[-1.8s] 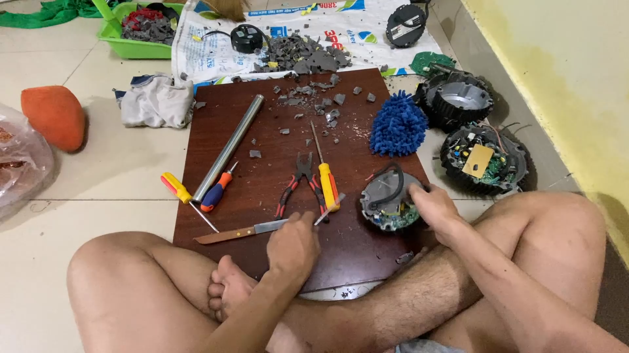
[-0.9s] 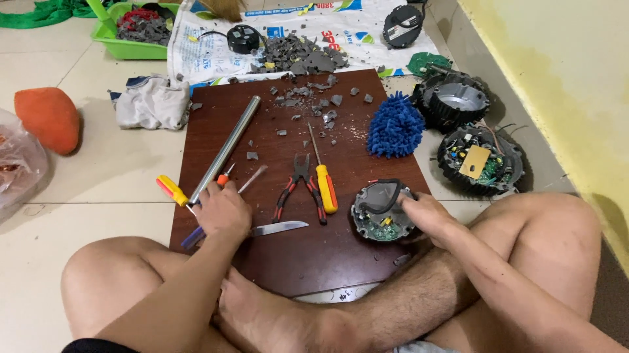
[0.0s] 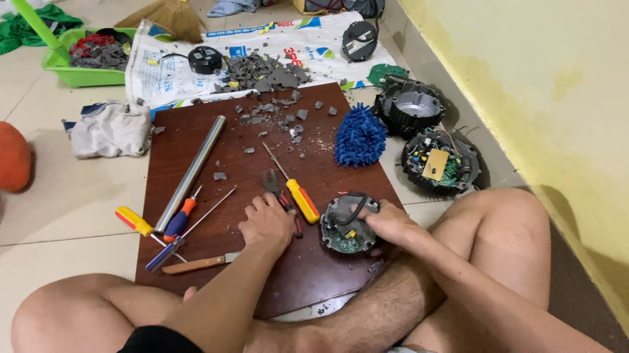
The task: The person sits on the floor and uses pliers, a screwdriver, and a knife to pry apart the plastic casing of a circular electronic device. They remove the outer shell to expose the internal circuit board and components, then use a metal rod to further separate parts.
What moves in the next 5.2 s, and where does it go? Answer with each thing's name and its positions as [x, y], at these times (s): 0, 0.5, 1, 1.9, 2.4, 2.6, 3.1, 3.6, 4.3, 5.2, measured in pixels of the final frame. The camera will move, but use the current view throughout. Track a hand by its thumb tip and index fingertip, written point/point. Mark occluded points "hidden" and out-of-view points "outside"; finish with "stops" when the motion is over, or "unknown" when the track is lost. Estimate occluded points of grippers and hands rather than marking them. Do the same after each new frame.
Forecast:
round grey device casing with circuit board and black cable: [350, 224] [346, 220] [346, 219] [350, 220] [346, 220] [347, 222] [346, 222] [348, 217] [349, 197] [355, 203]
red and black pliers: [281, 198] [273, 201] [301, 232] [312, 234] [306, 233] [259, 231] [305, 234] [288, 258] [298, 250] [281, 245]
tiny green circuit piece: hidden hidden hidden hidden hidden hidden hidden hidden [326, 216] [315, 246]
left hand: [290, 211]/[265, 199] [276, 207]/[256, 205] [279, 243]/[277, 235] [308, 242]/[297, 227] [290, 249]/[290, 210] [299, 256]/[294, 214] [288, 238]/[287, 220] [300, 251]/[304, 252] [290, 271]/[296, 252] [299, 254]/[296, 251]
right hand: [347, 215]/[372, 205] [345, 210]/[366, 210] [347, 211]/[373, 208] [346, 211]/[374, 214] [357, 208]/[371, 223] [355, 209]/[371, 224] [353, 209]/[377, 210] [355, 206]/[373, 214] [353, 219]/[350, 195] [319, 255]/[315, 246]

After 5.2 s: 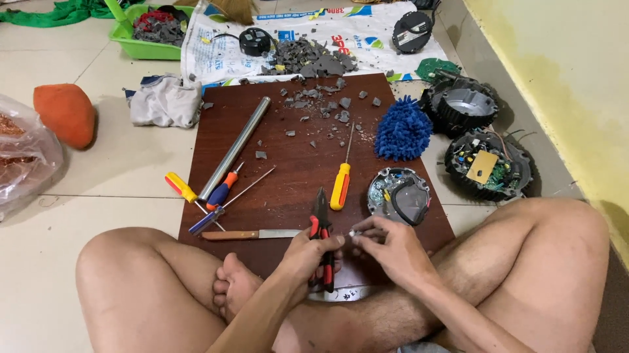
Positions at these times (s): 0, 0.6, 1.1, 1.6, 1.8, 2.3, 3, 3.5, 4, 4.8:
round grey device casing with circuit board and black cable: [398, 196] [398, 196] [398, 196] [398, 196] [398, 196] [389, 195] [390, 186] [381, 199] [389, 204] [377, 210]
long screwdriver with dark blue handle: [226, 205] [226, 205] [226, 205] [226, 205] [226, 205] [226, 205] [226, 205] [240, 191] hidden hidden
red and black pliers: [320, 229] [318, 224] [320, 226] [326, 232] [321, 234] [277, 190] [255, 195] stops
tiny green circuit piece: [354, 234] [342, 240] hidden hidden hidden hidden hidden hidden hidden hidden
left hand: [338, 240]/[334, 237] [341, 246]/[333, 231] [336, 239]/[334, 234] [333, 237]/[337, 238] [331, 235]/[332, 240] [275, 211]/[264, 191] [259, 233]/[261, 225] [225, 209]/[218, 205] [248, 214]/[249, 209] [358, 255]/[356, 260]
right hand: [358, 243]/[354, 234] [359, 235]/[361, 232] [351, 251]/[337, 237] [407, 193]/[406, 182] [464, 163]/[465, 179] [381, 200]/[411, 175] [382, 205]/[409, 197] [394, 202]/[405, 174] [394, 195]/[407, 181] [373, 203]/[388, 191]

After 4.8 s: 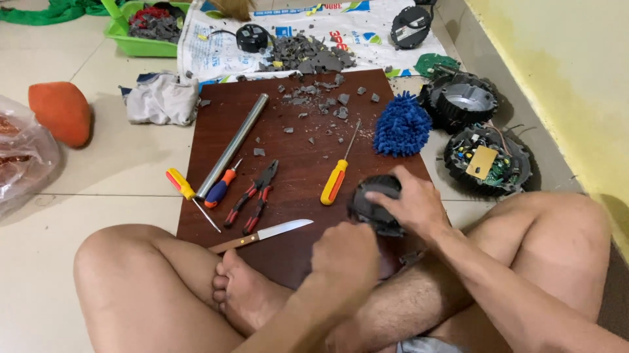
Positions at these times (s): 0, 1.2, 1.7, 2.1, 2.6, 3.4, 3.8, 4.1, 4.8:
round grey device casing with circuit board and black cable: [378, 205] [400, 204] [395, 202] [399, 204] [395, 203] [389, 206] [389, 203] [393, 205] [396, 204]
long screwdriver with dark blue handle: hidden [347, 237] [346, 237] [345, 237] [352, 235] [357, 249] [355, 240] [348, 244] [354, 241]
left hand: [360, 250]/[358, 255] [339, 243]/[340, 248] [369, 240]/[366, 234] [333, 242]/[339, 238] [334, 245]/[340, 245] [353, 262]/[357, 259] [343, 259]/[340, 254] [339, 250]/[346, 249] [342, 251]/[345, 253]
right hand: [374, 198]/[389, 186] [397, 185]/[410, 179] [395, 184]/[408, 177] [396, 187]/[405, 178] [396, 186]/[411, 179] [385, 187]/[401, 189] [389, 184]/[405, 179] [392, 186]/[402, 183] [394, 186]/[407, 182]

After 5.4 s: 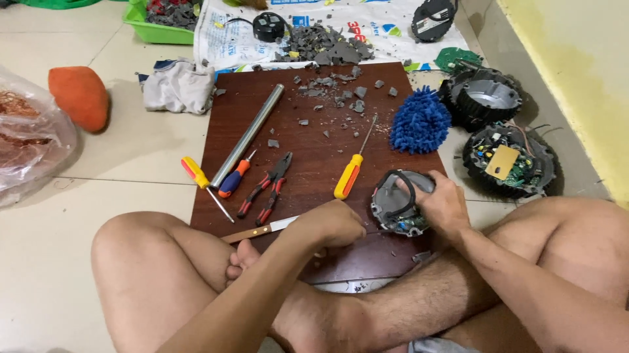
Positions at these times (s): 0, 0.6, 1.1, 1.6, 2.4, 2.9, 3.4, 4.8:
long screwdriver with dark blue handle: [371, 232] [369, 235] [368, 238] [376, 228] [365, 225] [358, 223] hidden [363, 219]
left hand: [354, 234]/[361, 242] [362, 252]/[357, 252] [355, 246]/[359, 251] [365, 229]/[354, 229] [366, 246]/[362, 241] [345, 219]/[348, 220] [365, 247]/[364, 248] [348, 217]/[348, 218]

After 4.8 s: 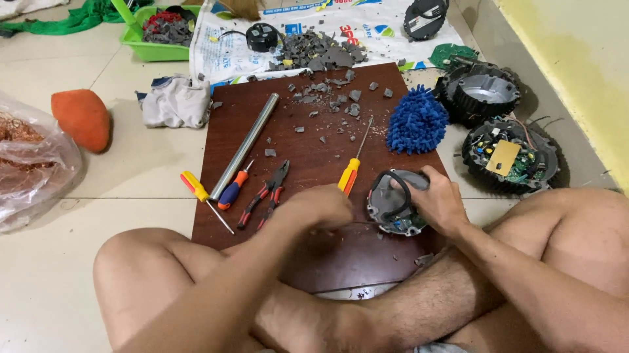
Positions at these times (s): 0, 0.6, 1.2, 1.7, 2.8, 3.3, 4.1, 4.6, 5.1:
round grey device casing with circuit board and black cable: [398, 202] [400, 199] [423, 153] [404, 156] [398, 196] [407, 192] [404, 196] stops
long screwdriver with dark blue handle: [360, 223] [361, 239] [334, 229] [342, 234] [339, 227] [327, 257] stops
red and black pliers: [267, 192] [267, 192] [267, 192] [267, 192] [267, 192] [267, 192] [350, 220] [333, 217] [363, 222]
left hand: [344, 221]/[344, 222] [342, 259]/[347, 247] [329, 244]/[331, 243] [337, 251]/[338, 248] [328, 236]/[334, 231] [297, 232]/[294, 232] [341, 230]/[333, 222] [367, 215]/[355, 211] [346, 226]/[345, 221]
right hand: [394, 184]/[409, 181] [400, 180]/[423, 184] [428, 149]/[461, 147] [409, 169]/[426, 147] [409, 187]/[431, 187] [415, 185]/[440, 188] [411, 194]/[431, 179] [409, 200]/[425, 182] [413, 179]/[430, 183]

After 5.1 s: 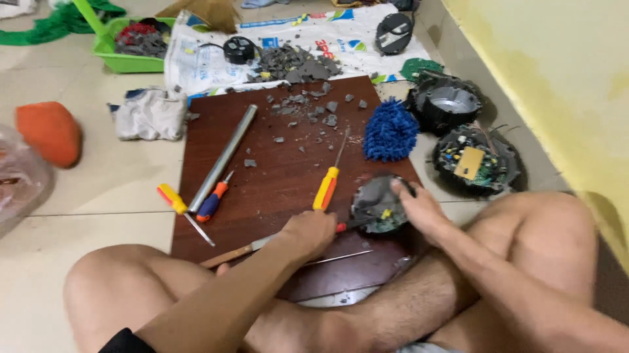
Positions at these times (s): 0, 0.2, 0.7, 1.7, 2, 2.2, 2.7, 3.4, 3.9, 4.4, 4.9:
round grey device casing with circuit board and black cable: [379, 204] [372, 199] [389, 196] [389, 196] [388, 199] [390, 196] [375, 195] [379, 200] [376, 201] [372, 204] [365, 206]
long screwdriver with dark blue handle: [324, 261] [324, 261] [324, 261] [324, 261] [324, 261] [324, 261] [324, 261] [310, 261] [323, 260] [314, 272] [314, 274]
red and black pliers: [341, 227] [332, 227] [337, 244] [245, 196] [233, 204] [228, 205] stops
knife with wooden handle: [252, 246] [252, 246] [252, 246] [252, 246] [252, 246] [250, 241] [266, 213] [243, 233] stops
small round blue component: hidden hidden [376, 224] [468, 168] stops
left hand: [326, 231]/[324, 226] [325, 238]/[319, 230] [334, 257]/[329, 251] [253, 210]/[237, 198] [254, 234]/[244, 217] [244, 242]/[243, 231] [275, 238]/[266, 223] [316, 272]/[318, 255] [327, 265]/[331, 261] [322, 277]/[326, 267] [320, 285]/[330, 266]
right hand: [389, 184]/[406, 188] [390, 183]/[406, 183] [380, 243]/[375, 215] [440, 178]/[461, 184] [379, 196]/[402, 211] [390, 211]/[409, 214] [385, 189]/[398, 186] [404, 194]/[401, 171] [401, 192]/[394, 168] [396, 193]/[389, 171] [383, 196]/[379, 174]

